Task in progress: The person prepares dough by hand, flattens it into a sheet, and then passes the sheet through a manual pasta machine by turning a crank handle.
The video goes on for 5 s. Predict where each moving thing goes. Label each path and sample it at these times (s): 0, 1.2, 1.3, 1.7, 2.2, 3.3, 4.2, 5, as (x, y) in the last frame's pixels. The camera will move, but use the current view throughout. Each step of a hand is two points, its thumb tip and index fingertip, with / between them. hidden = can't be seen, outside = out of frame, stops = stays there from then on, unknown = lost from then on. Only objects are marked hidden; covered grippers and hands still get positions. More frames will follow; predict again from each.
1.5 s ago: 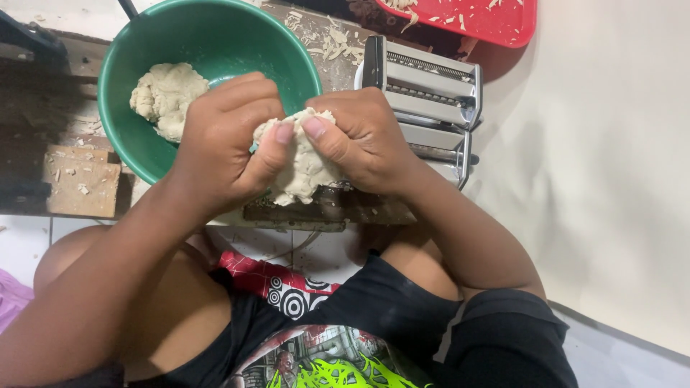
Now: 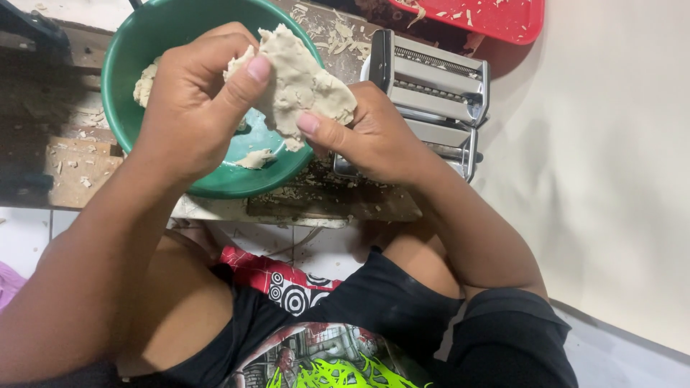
flattened dough piece: (296, 86) (294, 84) (298, 81) (289, 70) (307, 70) (327, 82) (313, 93) (293, 104)
left hand: (271, 59)/(272, 111) (282, 78)/(275, 117) (297, 98)/(299, 128) (300, 107)/(286, 143) (292, 101)/(268, 147) (292, 96)/(296, 141) (277, 83)/(281, 101) (286, 80)/(277, 97)
right hand: (301, 122)/(313, 146) (298, 107)/(314, 162) (308, 110)/(310, 164) (323, 91)/(323, 153) (320, 101)/(319, 142) (369, 54)/(371, 112) (296, 118)/(304, 138) (277, 132)/(299, 114)

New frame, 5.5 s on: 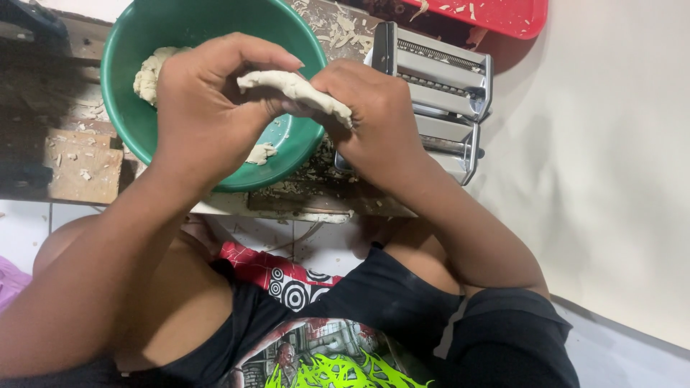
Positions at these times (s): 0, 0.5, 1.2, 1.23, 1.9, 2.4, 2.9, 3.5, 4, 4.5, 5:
flattened dough piece: (296, 92) (297, 91) (308, 113) (308, 111) (298, 97) (302, 101) (297, 92) (288, 92) (288, 96) (290, 102) (293, 94)
left hand: (311, 94)/(295, 68) (293, 92)/(292, 85) (273, 108)/(291, 108) (283, 103)/(294, 107) (293, 87)/(283, 101) (280, 90)/(283, 103) (283, 72)/(279, 89) (280, 93)/(295, 89) (292, 117)/(296, 81) (251, 113)/(293, 110) (292, 93)/(284, 111)
right hand: (296, 100)/(307, 102) (310, 103)/(310, 96) (298, 121)/(306, 115) (303, 120)/(306, 114) (312, 100)/(307, 96) (313, 102)/(315, 104) (321, 88)/(314, 90) (309, 101)/(307, 74) (307, 100)/(317, 106) (295, 111)/(317, 111) (308, 96)/(329, 122)

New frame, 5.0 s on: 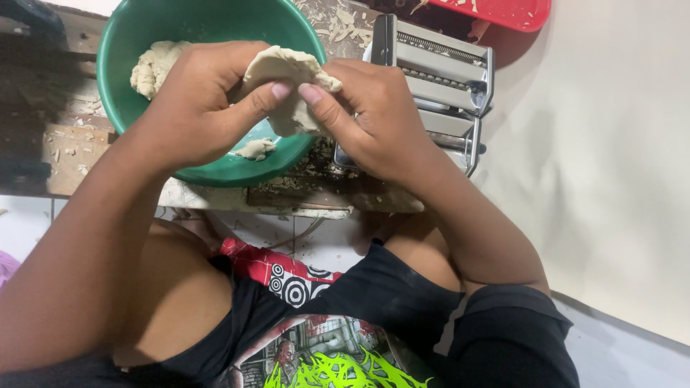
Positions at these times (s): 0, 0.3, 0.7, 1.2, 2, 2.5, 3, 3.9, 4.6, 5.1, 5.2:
flattened dough piece: (291, 86) (292, 88) (301, 97) (297, 89) (292, 84) (301, 71) (290, 76) (364, 99) (458, 135) (458, 141) (457, 144)
left hand: (290, 86)/(282, 104) (287, 81)/(269, 108) (298, 93)/(293, 120) (272, 68)/(282, 76) (254, 76)/(273, 106) (279, 113)/(276, 117) (289, 115)/(289, 82) (345, 80)/(345, 88) (401, 125)/(437, 126) (405, 132)/(417, 144) (395, 136)/(414, 149)
right hand: (306, 88)/(327, 115) (307, 86)/(336, 116) (319, 82)/(345, 116) (304, 98)/(339, 116) (309, 97)/(334, 113) (314, 78)/(330, 97) (301, 84)/(315, 91) (366, 130)/(374, 107) (474, 145)/(461, 131) (508, 122)/(516, 96) (515, 106)/(519, 92)

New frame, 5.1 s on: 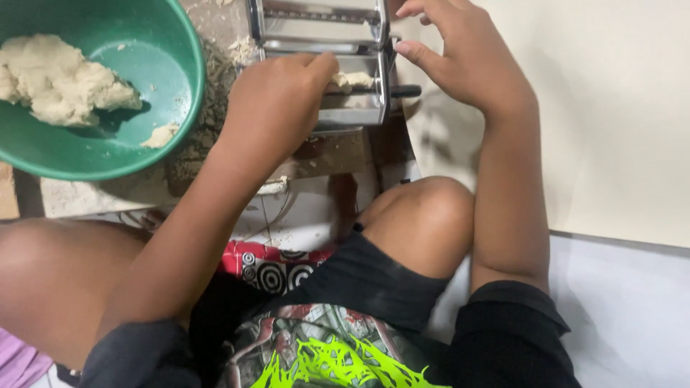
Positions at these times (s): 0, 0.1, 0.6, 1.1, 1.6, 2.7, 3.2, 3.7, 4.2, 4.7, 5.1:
flattened dough piece: (350, 81) (351, 84) (353, 80) (354, 81) (349, 89) (218, 20) (206, 45) (177, 49) (170, 53) (162, 29) (163, 30)
metal crank with black grip: (403, 92) (403, 92) (395, 76) (397, 104) (396, 100) (350, 90) stops
left hand: (295, 84)/(305, 93) (285, 90)/(304, 98) (314, 82)/(326, 81) (333, 80)/(340, 83) (326, 89)/(333, 95) outside (210, 57)/outside (184, 38)/(137, 14) (194, 43)/(151, 17) (172, 8)/outside (177, 4)/(175, 3)
right hand: (399, 47)/(400, 17) (405, 29)/(407, 13) (407, 55)/(394, 71) (404, 92)/(391, 102) (398, 91)/(388, 102) outside outside (268, 11)/outside (165, 20)/(187, 33) outside/(184, 11) (162, 7)/(188, 15)

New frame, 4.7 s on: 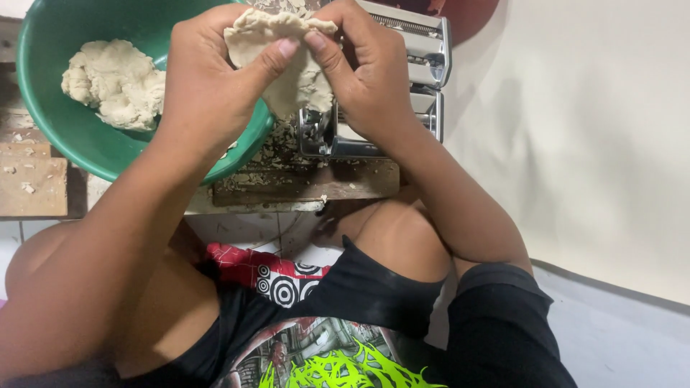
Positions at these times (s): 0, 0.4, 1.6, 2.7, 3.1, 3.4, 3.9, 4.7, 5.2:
flattened dough piece: (286, 59) (290, 62) (262, 41) hidden hidden (247, 64) (215, 38) (291, 47) (314, 61)
metal crank with black grip: (412, 121) (412, 121) (412, 121) (412, 121) (412, 121) hidden hidden (310, 289) (419, 245)
small curved dough strip: hidden hidden (335, 41) (216, 124) (216, 124) (216, 124) (216, 124) hidden hidden
left hand: (298, 41)/(294, 32) (308, 41)/(299, 36) (294, 39)/(271, 18) (235, 88)/(201, 77) (253, 95)/(218, 82) (229, 59)/(194, 43) (248, 36)/(213, 2) outside/(294, 25) (298, 1)/(319, 11)
right hand: (308, 35)/(310, 46) (310, 48)/(316, 51) (298, 55)/(309, 42) unknown

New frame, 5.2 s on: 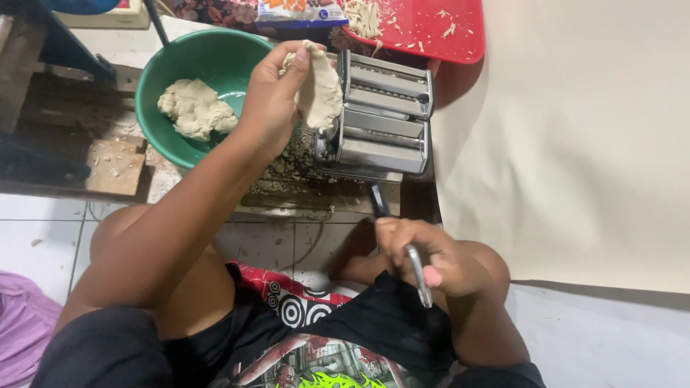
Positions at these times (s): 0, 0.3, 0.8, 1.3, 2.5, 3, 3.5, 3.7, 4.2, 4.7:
flattened dough piece: (317, 88) (332, 65) (321, 75) (281, 53) (288, 64) (287, 66) (286, 71) (288, 71) (317, 78) (319, 80)
metal crank with black grip: (404, 248) (485, 142) (435, 151) (394, 121) (441, 161) (430, 170) (434, 167) (434, 166) (436, 169) (431, 180)
left hand: (307, 48)/(322, 56) (336, 33)/(335, 22) (320, 37)/(319, 43) (281, 9)/outside (288, 24)/(286, 15) (294, 20)/(286, 14) (292, 26)/(282, 19) (294, 27)/(286, 21) (311, 40)/(309, 49) (312, 42)/(315, 42)
right hand: (427, 269)/(401, 264) (498, 138)/(469, 143) (450, 134)/(432, 138) (336, 118)/(348, 124) (437, 145)/(437, 159) (430, 150)/(428, 159) (431, 151)/(425, 152) (430, 153)/(424, 154) (430, 157)/(422, 159) (428, 153)/(423, 162)

